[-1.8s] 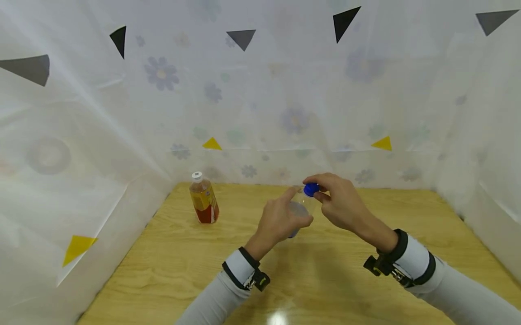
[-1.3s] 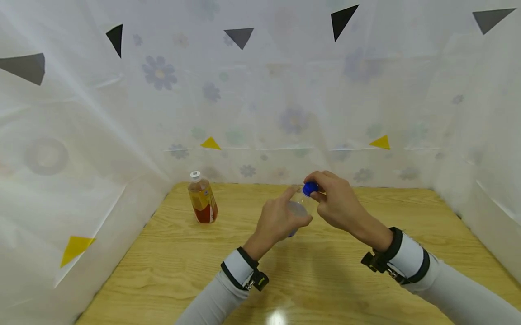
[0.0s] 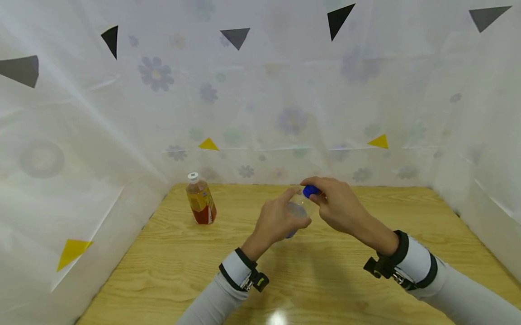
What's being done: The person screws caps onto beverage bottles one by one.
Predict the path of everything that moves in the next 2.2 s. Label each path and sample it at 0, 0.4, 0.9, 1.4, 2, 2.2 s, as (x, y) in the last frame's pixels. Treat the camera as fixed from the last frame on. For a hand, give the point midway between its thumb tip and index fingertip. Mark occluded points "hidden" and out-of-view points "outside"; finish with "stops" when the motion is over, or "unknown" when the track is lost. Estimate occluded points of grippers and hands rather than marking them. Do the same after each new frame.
clear plastic bottle with blue label: (298, 214) (299, 215) (299, 214) (298, 214) (261, 197) (236, 187)
blue bottle cap: (310, 191) (311, 192) (312, 191) (311, 190) (259, 168) (229, 160)
left hand: (308, 204) (309, 204) (310, 205) (308, 204) (265, 183) (241, 174)
right hand: (309, 189) (313, 192) (316, 193) (311, 191) (318, 202) (321, 206)

